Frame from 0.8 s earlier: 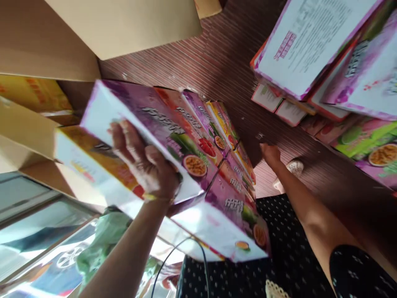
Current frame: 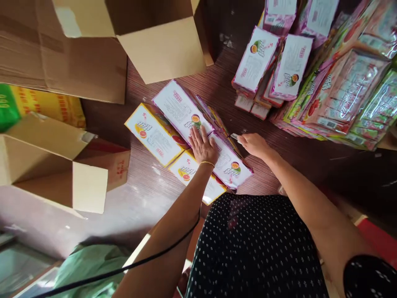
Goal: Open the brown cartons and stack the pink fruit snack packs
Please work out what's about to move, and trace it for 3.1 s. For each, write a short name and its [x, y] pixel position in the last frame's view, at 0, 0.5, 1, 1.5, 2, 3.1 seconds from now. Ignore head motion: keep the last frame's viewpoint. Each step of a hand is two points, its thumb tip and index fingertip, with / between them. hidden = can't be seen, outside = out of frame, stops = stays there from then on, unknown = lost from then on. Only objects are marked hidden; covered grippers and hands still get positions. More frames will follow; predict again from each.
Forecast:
small cutter blade: [236, 137] [255, 176] [251, 168] [247, 163] [244, 162] [255, 161]
left hand: [211, 136]/[201, 125] [216, 137]/[204, 126] [218, 135]/[205, 125] [219, 135]/[209, 128] [220, 136]/[203, 125] [218, 136]/[203, 126]
right hand: [239, 137]/[242, 145] [255, 170]/[256, 174] unknown

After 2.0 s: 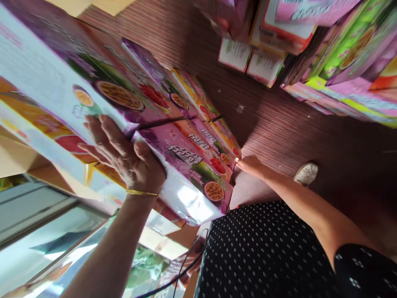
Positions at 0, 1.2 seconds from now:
small cutter blade: [237, 161] [256, 156]
right hand: [235, 158]/[237, 159] [259, 158]/[260, 161]

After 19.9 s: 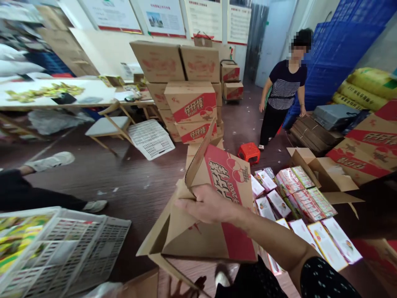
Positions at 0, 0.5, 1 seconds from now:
brown carton with red print: [211, 207] [225, 136] [231, 125]
left hand: [182, 259]/[191, 257] [188, 188]/[201, 194] [218, 153]/[220, 153]
right hand: [178, 204]/[191, 208] [225, 150]/[232, 152] [227, 115]/[231, 120]

